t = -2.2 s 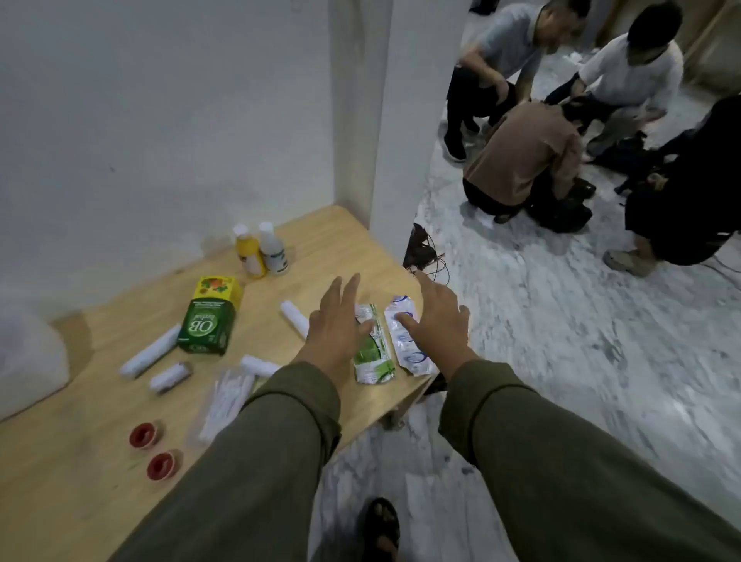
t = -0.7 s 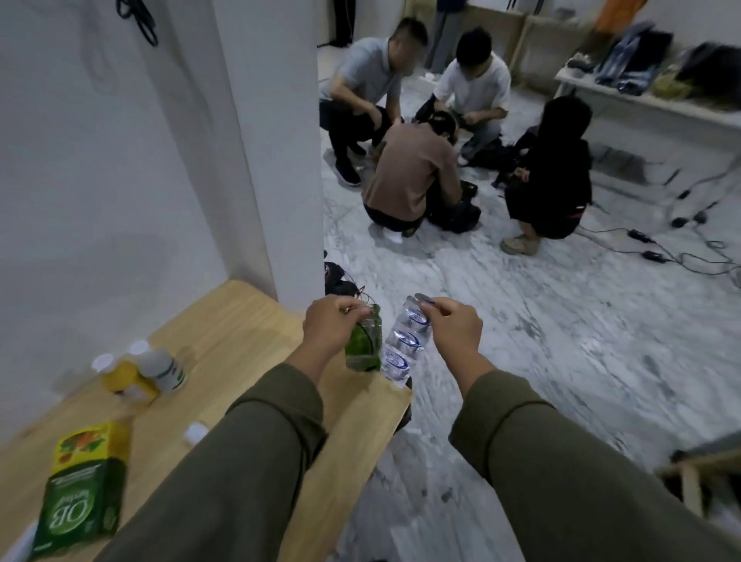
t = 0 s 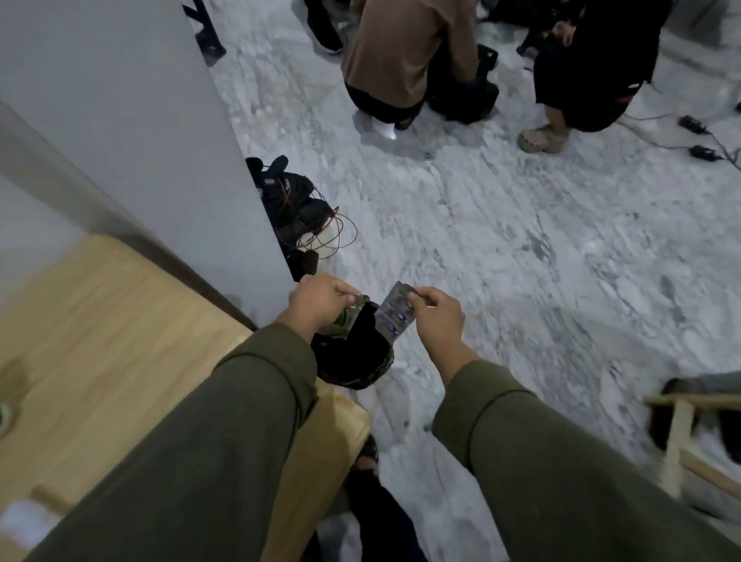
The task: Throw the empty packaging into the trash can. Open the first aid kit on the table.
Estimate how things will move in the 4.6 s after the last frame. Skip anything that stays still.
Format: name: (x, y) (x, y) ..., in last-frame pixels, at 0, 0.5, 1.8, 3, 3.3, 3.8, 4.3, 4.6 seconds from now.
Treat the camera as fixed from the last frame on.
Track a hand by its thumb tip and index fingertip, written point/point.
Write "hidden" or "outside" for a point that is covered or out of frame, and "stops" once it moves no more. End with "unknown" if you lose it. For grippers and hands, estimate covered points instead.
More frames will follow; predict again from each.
green and white empty packet: (345, 317) (342, 337) hidden hidden hidden hidden hidden hidden
left hand: (356, 295)/(359, 296) (355, 301)/(335, 261) unknown
right hand: (414, 294)/(408, 297) (375, 283)/(389, 279) outside outside unknown

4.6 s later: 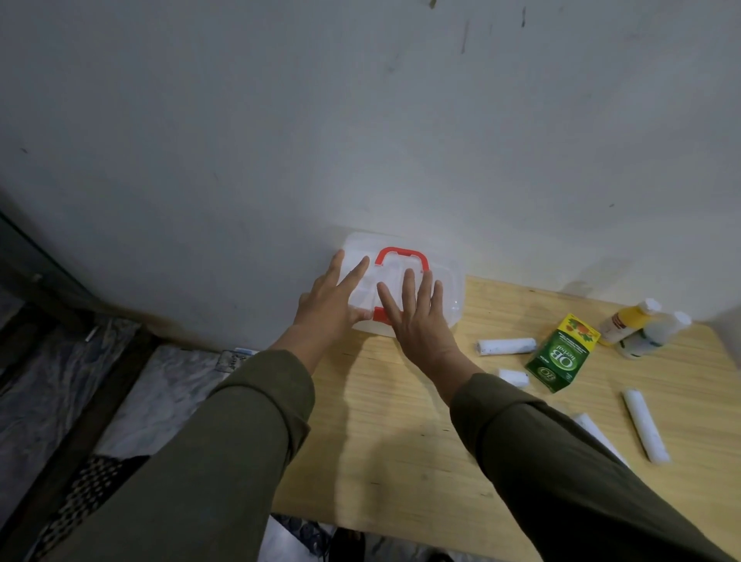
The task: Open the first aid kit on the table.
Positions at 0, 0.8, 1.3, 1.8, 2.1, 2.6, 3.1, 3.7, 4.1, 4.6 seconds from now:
left hand: (373, 311)/(362, 253) (371, 309)/(361, 253) (371, 310)/(361, 254) (371, 310)/(361, 255) (370, 312)/(361, 254) (369, 314)/(360, 256) (370, 313)/(361, 255) (372, 315)/(360, 256) (374, 319)/(358, 253) (383, 304)/(319, 233)
right hand: (391, 322)/(385, 277) (379, 328)/(388, 279) (372, 329)/(387, 280) (371, 328)/(386, 283) (369, 331)/(385, 283) (376, 334)/(387, 285) (388, 331)/(390, 284) (403, 340)/(408, 294) (404, 313)/(405, 276) (407, 265)/(406, 226)

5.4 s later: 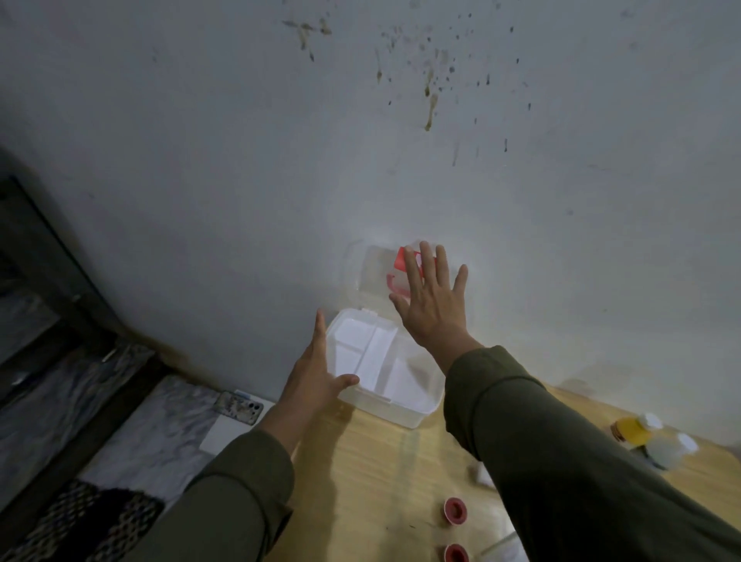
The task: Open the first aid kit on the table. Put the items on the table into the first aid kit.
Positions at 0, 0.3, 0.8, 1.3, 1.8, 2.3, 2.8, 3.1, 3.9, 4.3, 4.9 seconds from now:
green and yellow medicine box: (559, 453) (559, 453) (559, 453) (559, 453) (567, 441) (538, 400) (450, 353) (416, 355) (404, 360) (401, 356) (389, 371)
left hand: (362, 375)/(318, 309) (364, 375)/(323, 308) (434, 397)/(405, 332) (433, 402)/(382, 343) (431, 401)/(381, 343) (432, 401)/(383, 341) (386, 384)/(344, 315) stops
right hand: (390, 290)/(410, 246) (394, 287)/(406, 244) (453, 339)/(469, 295) (513, 433)/(538, 394) (525, 444)/(571, 422) (532, 395)/(589, 361) (437, 363)/(484, 297) (403, 363)/(429, 305) (398, 372)/(414, 323) (394, 375)/(410, 324) (393, 338)/(412, 319)

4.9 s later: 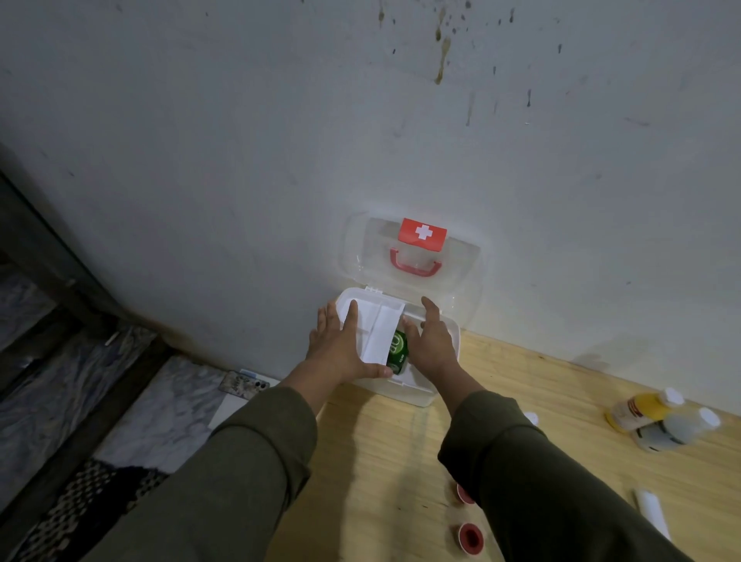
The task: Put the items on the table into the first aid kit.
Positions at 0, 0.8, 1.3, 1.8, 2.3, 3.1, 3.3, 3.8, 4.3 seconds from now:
clear bag of cotton swabs: (521, 541) (521, 541) (521, 541) (521, 541) (527, 525) (475, 357) (444, 355) (423, 357) (420, 362)
left hand: (391, 369)/(352, 297) (407, 357)/(381, 302) (431, 465)/(434, 420) (440, 460)/(449, 410) (436, 504)/(419, 435) (385, 380)/(355, 303) (382, 380)/(360, 296) stops
right hand: (401, 317)/(420, 297) (467, 330)/(471, 304) (524, 452)/(524, 414) (554, 536)/(529, 473) outside/(537, 491) (466, 380)/(498, 315) (438, 378)/(459, 313) (414, 378)/(421, 319) (404, 326)/(423, 314)

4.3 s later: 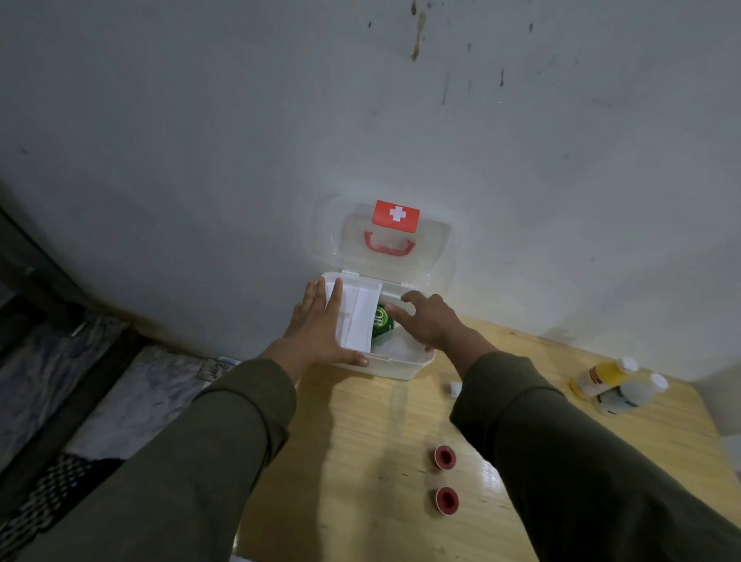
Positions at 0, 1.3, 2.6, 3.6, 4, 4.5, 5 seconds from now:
clear bag of cotton swabs: (399, 341) hidden (380, 348) (380, 348) hidden hidden hidden
yellow bottle with white cap: (603, 377) (603, 377) (603, 377) (582, 366) (503, 315) (413, 285) (417, 297)
white bottle with dark label: (630, 394) (630, 394) (630, 394) (614, 381) (538, 323) (436, 298) (423, 319)
left hand: (367, 359)/(338, 276) (369, 358)/(338, 279) (605, 385)/(618, 349) (599, 351)/(614, 338) (513, 299)/(532, 283) (415, 269)/(433, 253) (415, 286)/(433, 276)
right hand: (384, 305)/(401, 295) (354, 317)/(366, 286) (653, 399)/(664, 375) (632, 366)/(635, 352) (555, 306)/(562, 295) (448, 282)/(456, 270) (428, 300)/(437, 287)

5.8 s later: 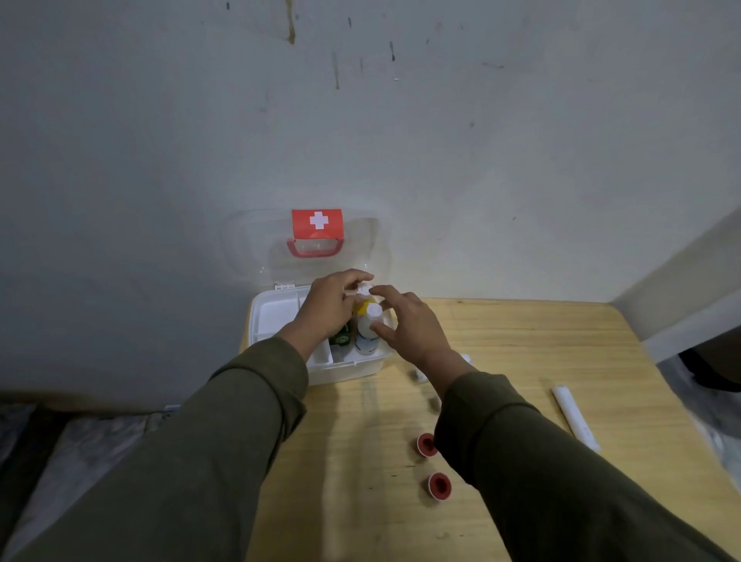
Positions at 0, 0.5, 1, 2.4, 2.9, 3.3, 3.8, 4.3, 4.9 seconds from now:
long white gauze roll: (539, 448) (539, 448) (539, 448) (379, 319) (358, 331) (365, 340) (363, 339) (338, 331) (338, 331)
long white gauze roll: (575, 418) (575, 418) (575, 418) (443, 320) (390, 326) (386, 340) (383, 343) (385, 345) (388, 347)
left hand: (357, 294)/(372, 275) (441, 298)/(439, 275) (556, 416)/(517, 397) (389, 313)/(382, 295) (367, 334)/(360, 315) (365, 349)/(365, 339) (368, 349)/(368, 331) (402, 372)/(392, 356) (435, 468)/(424, 427)
right hand: (373, 322)/(371, 288) (479, 344)/(483, 312) (572, 402)/(569, 375) (439, 307)/(448, 282) (387, 321)/(392, 310) (387, 345)/(387, 331) (390, 339)/(391, 328) (439, 421)/(441, 393) (444, 515)/(445, 470)

